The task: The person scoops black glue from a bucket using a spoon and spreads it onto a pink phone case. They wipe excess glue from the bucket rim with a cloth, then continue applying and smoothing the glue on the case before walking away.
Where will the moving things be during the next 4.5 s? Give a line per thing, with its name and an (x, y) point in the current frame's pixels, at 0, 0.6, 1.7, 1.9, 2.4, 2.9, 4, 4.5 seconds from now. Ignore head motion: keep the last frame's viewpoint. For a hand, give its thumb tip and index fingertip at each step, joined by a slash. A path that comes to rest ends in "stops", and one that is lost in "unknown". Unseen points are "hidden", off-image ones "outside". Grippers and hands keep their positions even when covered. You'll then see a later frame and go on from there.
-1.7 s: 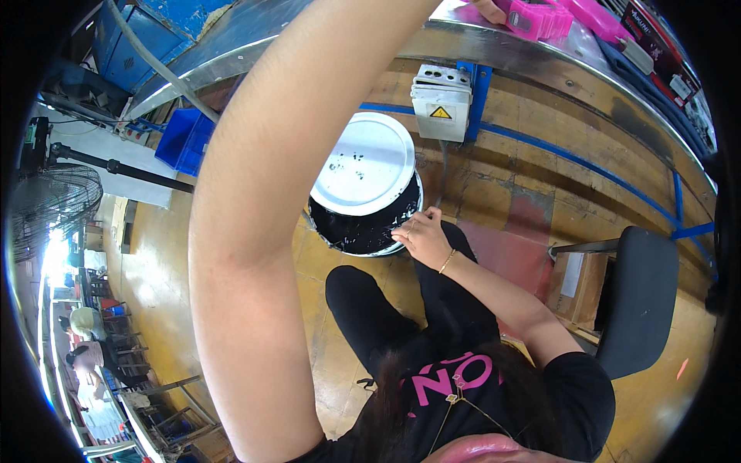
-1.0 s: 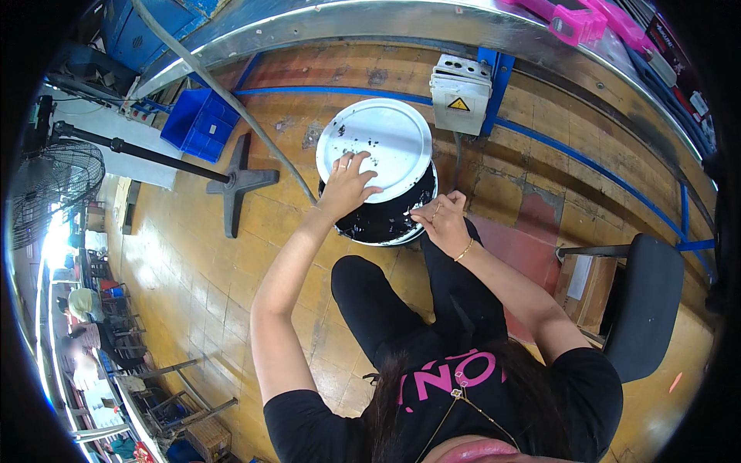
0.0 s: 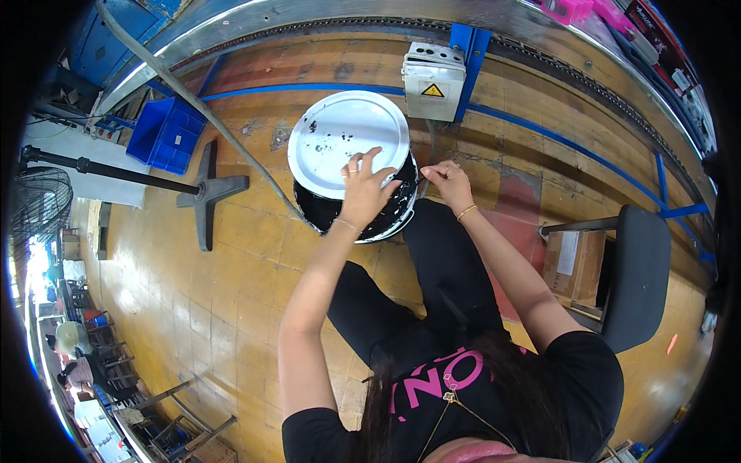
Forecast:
black-stained white cloth: hidden hidden hidden hidden hidden (694, 149) (421, 185) (431, 189)
left hand: (396, 185)/(394, 173) (410, 187)/(409, 180) (409, 192)/(407, 187) (414, 193)/(411, 188) (424, 194)/(422, 188) (415, 195)/(411, 188) (428, 192)/(419, 177) (415, 205)/(417, 194)
right hand: (425, 171)/(425, 170) (415, 186)/(422, 163) unknown

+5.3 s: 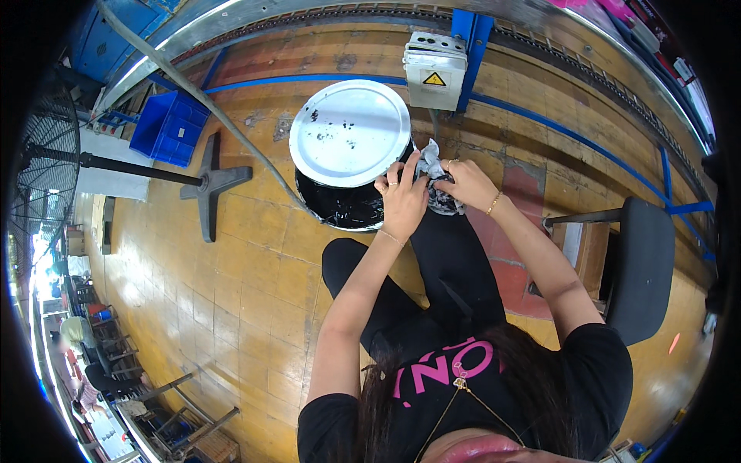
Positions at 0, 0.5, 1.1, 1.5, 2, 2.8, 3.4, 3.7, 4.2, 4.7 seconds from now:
black-stained white cloth: (439, 183) (443, 180) (448, 186) (450, 188) (454, 187) (465, 177) (465, 188) (456, 189) (448, 195) (444, 210)
left hand: (423, 195)/(426, 184) (428, 193)/(429, 182) (431, 193)/(431, 183) (430, 192)/(432, 183) (433, 191)/(431, 185) (430, 187)/(430, 179) (431, 187)/(431, 172) (446, 201)/(432, 192) (438, 204)/(438, 201) (416, 209)/(427, 205)
right hand: (438, 185)/(445, 175) (445, 181)/(448, 176) (455, 180)/(451, 177) (453, 177)/(453, 178) (453, 176)/(457, 173) (455, 160)/(459, 149) (452, 182)/(451, 168) (444, 173)/(447, 163) (438, 177)/(442, 168) (436, 192)/(449, 186)

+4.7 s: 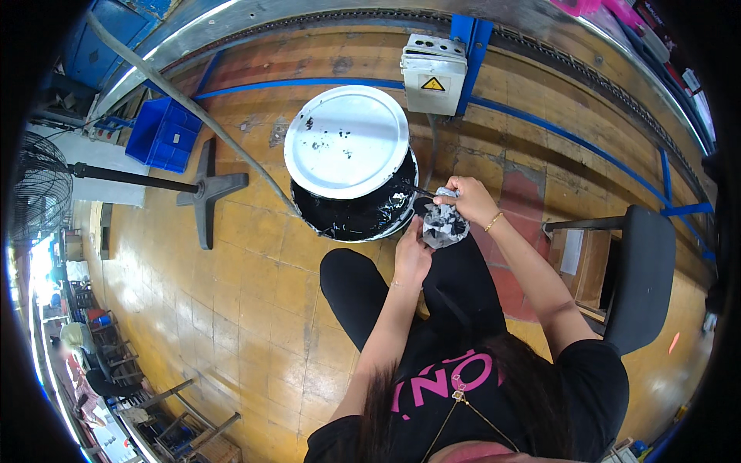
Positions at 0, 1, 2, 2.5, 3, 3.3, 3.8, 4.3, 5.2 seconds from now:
thin glue-coated spoon: (421, 191) (416, 216) (410, 224) (405, 226) (406, 226) (405, 226) (406, 230) (405, 230) (413, 221)
black-stained white cloth: (443, 220) (440, 211) (438, 238) (433, 233) (431, 239) (430, 238) (432, 243) (430, 238) (431, 229)
left hand: (414, 219)/(426, 215) (422, 227)/(423, 228) (428, 232)/(422, 228) (413, 230)/(413, 230) (412, 230)/(416, 237) (412, 230)/(413, 236) (413, 237)/(417, 240) (410, 234)/(413, 237) (414, 237)/(418, 240)
right hand: (435, 202)/(448, 195) (446, 201)/(447, 199) (416, 227)/(423, 233) (406, 215)/(419, 224) (402, 218)/(416, 228) (403, 214)/(418, 224) (405, 225)/(417, 233) (400, 220)/(417, 223) (426, 198)/(424, 213)

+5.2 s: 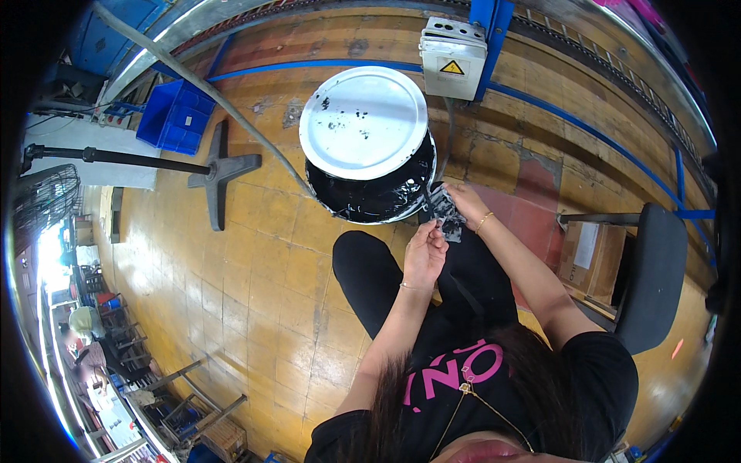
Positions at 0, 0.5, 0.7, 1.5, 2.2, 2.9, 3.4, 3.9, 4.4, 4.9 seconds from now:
thin glue-coated spoon: (430, 204) (431, 206) (433, 196) (423, 189) stops
black-stained white cloth: (447, 213) (466, 188) (473, 184) (509, 163) (517, 164) stops
left hand: (430, 220)/(434, 224) (434, 216)/(438, 221) (436, 209)/(441, 213) (430, 192)/(434, 198) stops
right hand: (443, 181)/(440, 196) (474, 152)/(464, 162) (486, 151)/(481, 158) (523, 137)/(522, 145) (534, 138)/(532, 145) (534, 142)/(533, 151) stops

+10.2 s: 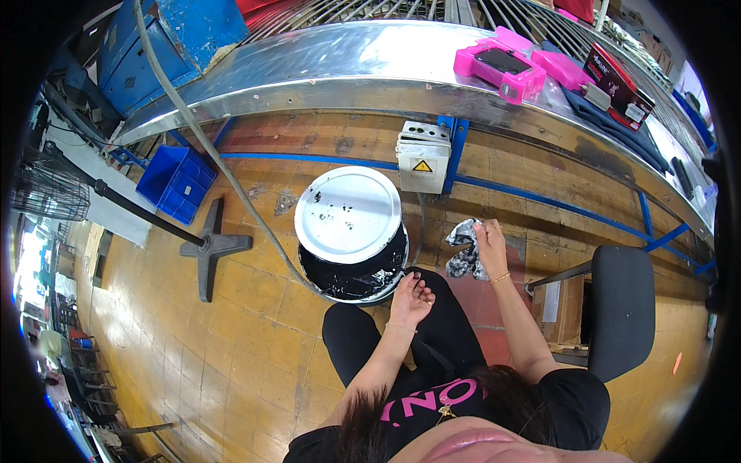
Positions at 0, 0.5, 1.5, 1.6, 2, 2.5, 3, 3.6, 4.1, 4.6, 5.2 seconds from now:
thin glue-coated spoon: (402, 271) (402, 271) (402, 271) (401, 270) (400, 271) (401, 271) (401, 270) (402, 270) (401, 281) (377, 294) (365, 265)
right hand: (476, 224)/(479, 229) (477, 224)/(479, 230) (477, 226)/(480, 232) (476, 226)/(480, 232) (476, 226)/(480, 233) (476, 223)/(480, 230) (474, 223)/(478, 231) (474, 226)/(477, 231) (463, 221)/(468, 228) (459, 223)/(463, 227) (467, 224)/(470, 229)

